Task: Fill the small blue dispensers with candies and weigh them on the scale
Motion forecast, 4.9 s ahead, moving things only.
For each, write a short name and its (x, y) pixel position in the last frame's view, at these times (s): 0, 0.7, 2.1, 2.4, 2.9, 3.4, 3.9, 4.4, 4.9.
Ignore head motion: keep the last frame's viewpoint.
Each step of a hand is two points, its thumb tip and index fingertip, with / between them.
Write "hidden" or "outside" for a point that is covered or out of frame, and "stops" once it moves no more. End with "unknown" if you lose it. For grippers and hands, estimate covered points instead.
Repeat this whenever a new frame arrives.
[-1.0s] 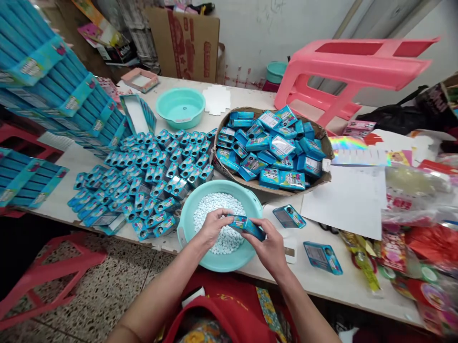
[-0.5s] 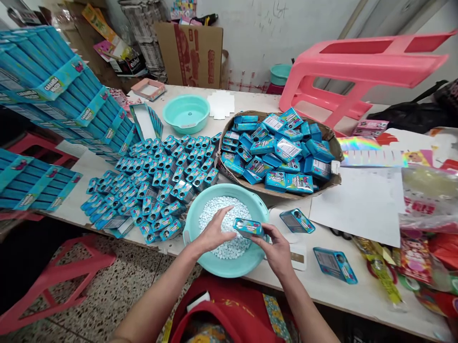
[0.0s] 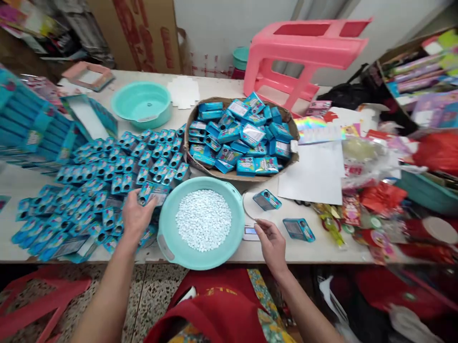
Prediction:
small blue candy dispenser: (267, 200) (267, 200) (226, 227) (253, 219) (270, 203) (270, 203) (270, 203) (270, 203) (246, 210)
left hand: (157, 197)/(143, 190) (167, 192)/(160, 189) (205, 197)/(206, 208) (214, 213)/(212, 213) (216, 208)/(213, 205) (211, 204)/(209, 202) (246, 201)/(245, 198) (240, 180)/(251, 181) (233, 200)/(231, 196)
right hand: (257, 227)/(258, 222) (281, 239)/(280, 236) (226, 233)/(229, 221) (257, 226)/(263, 214) (277, 217)/(286, 209) (238, 246)/(237, 247) (245, 239)/(244, 243) (267, 207)/(271, 197) (243, 215)/(246, 205)

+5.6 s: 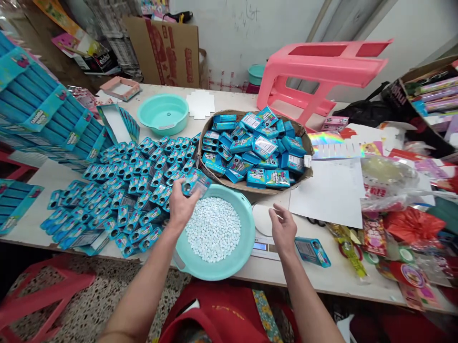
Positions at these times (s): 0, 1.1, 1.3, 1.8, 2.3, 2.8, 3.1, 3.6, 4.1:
small blue candy dispenser: (313, 252) (313, 252) (308, 244) (285, 217) (286, 218) (286, 217) (271, 223) (243, 228) (244, 224)
handful of white candies: hidden hidden hidden hidden hidden (215, 225) (218, 210) (235, 214) (241, 213)
left hand: (201, 190)/(189, 180) (216, 208)/(214, 205) (225, 219)/(222, 211) (222, 209)/(217, 200) (232, 248)/(229, 249) (219, 210)/(217, 219) (220, 195)/(218, 206) (236, 197)/(235, 209) (243, 195)/(241, 208)
right hand: (273, 211)/(274, 205) (260, 223)/(266, 209) (304, 237)/(323, 236) (284, 218)/(291, 213) (315, 240)/(322, 235) (286, 221)/(293, 216) (270, 230)/(276, 219) (239, 235)/(246, 224) (242, 231)/(248, 220)

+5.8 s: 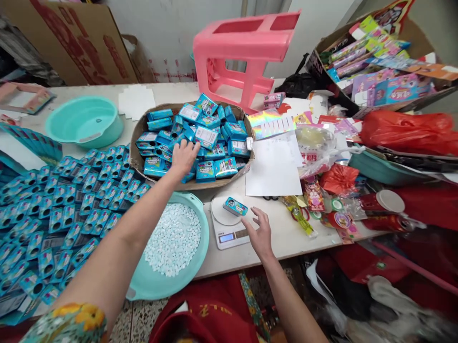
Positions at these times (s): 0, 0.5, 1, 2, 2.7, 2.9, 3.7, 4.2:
small blue candy dispenser: (235, 207) (235, 207) (235, 207) (195, 223) (231, 209) (230, 209) (231, 211) (173, 247)
small blue candy dispenser: (188, 164) (213, 202) (279, 228) stops
left hand: (195, 152)/(200, 148) (200, 215)/(201, 200) (189, 231)/(192, 228) (169, 214)/(180, 217) (170, 232)/(172, 226) (175, 225)/(177, 221) (232, 216)/(231, 205) (127, 239)/(155, 230)
right hand: (246, 219)/(251, 208) (258, 222)/(241, 219) (277, 233)/(294, 227) (190, 232)/(191, 220) (239, 218)/(250, 205) (253, 223)/(258, 216) (241, 239)/(245, 233) (169, 261)/(175, 242)

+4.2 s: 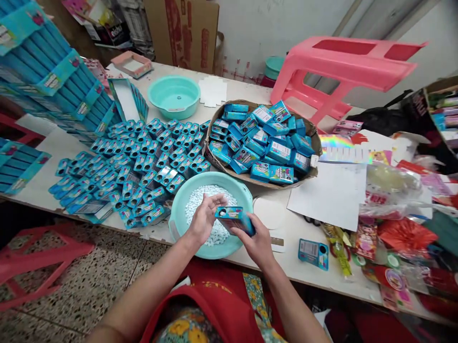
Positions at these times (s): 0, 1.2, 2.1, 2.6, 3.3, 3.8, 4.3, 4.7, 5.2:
small blue candy dispenser: (233, 218) (189, 221) hidden hidden hidden hidden hidden hidden hidden
small blue candy dispenser: (313, 253) (313, 253) (313, 253) (313, 253) (313, 253) (313, 253) (315, 251) (297, 232) (230, 218)
handful of white candies: hidden hidden hidden hidden hidden hidden hidden (221, 212) (226, 204)
left hand: (208, 195)/(224, 198) (185, 230)/(185, 217) (154, 232)/(125, 226) (158, 213)/(128, 209) (182, 210)/(177, 197) (219, 225)/(210, 214) unknown
right hand: (233, 227)/(237, 215) (204, 221)/(209, 206) (152, 225)/(139, 215) (155, 204)/(140, 196) (230, 244)/(227, 233) (244, 230)/(254, 220) (303, 243)/(336, 256) (307, 239)/(318, 237) (230, 223)/(235, 212)

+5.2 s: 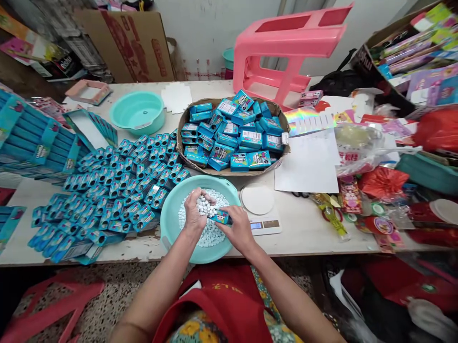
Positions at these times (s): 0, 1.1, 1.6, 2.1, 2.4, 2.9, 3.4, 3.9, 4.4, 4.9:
small blue candy dispenser: (220, 217) (218, 212) (217, 215) (218, 214) (229, 204) (229, 201) (213, 214) (212, 220) (216, 217) (216, 214)
handful of white candies: hidden hidden hidden hidden hidden hidden (194, 215) (197, 212) (202, 209) (196, 208)
left hand: (202, 189)/(204, 195) (202, 187)/(203, 195) (207, 190)/(209, 196) (212, 191)/(214, 196) (199, 187)/(201, 189) (226, 238)/(223, 236) (198, 204)/(197, 211) (193, 194)/(194, 200) (197, 191)/(200, 203) (191, 187)/(194, 202)
right hand: (216, 223)/(219, 211) (214, 221)/(217, 209) (214, 220)/(217, 209) (215, 219)/(216, 207) (227, 210)/(232, 199) (225, 204)/(232, 196) (211, 220)/(214, 210) (208, 225)/(210, 213) (212, 223)/(215, 211) (215, 222)/(219, 210)

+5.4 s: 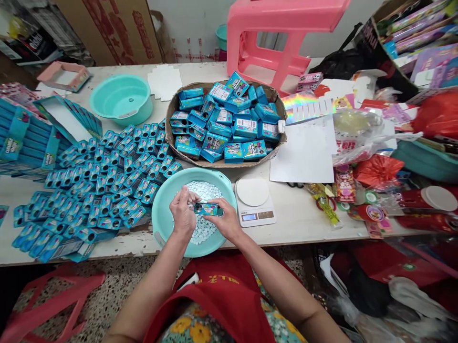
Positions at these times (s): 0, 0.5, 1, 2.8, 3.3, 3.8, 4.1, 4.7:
small blue candy dispenser: (208, 209) (208, 208) (211, 207) hidden (254, 186) stops
small blue candy dispenser: hidden hidden hidden (188, 122) (201, 210) (198, 214) stops
handful of white candies: hidden hidden hidden (191, 209) (175, 203) (177, 209) (179, 206) (181, 209)
left hand: (187, 187)/(191, 202) (185, 185)/(191, 197) (199, 199)/(199, 198) (188, 197)/(194, 201) (168, 192)/(174, 195) (173, 192)/(177, 196) (175, 190)/(179, 195) (177, 190)/(179, 190)
right hand: (206, 215)/(207, 203) (206, 214)/(207, 203) (209, 212)/(212, 201) (189, 130)/(191, 120) (197, 217)/(200, 206) (191, 220)/(197, 209) stops

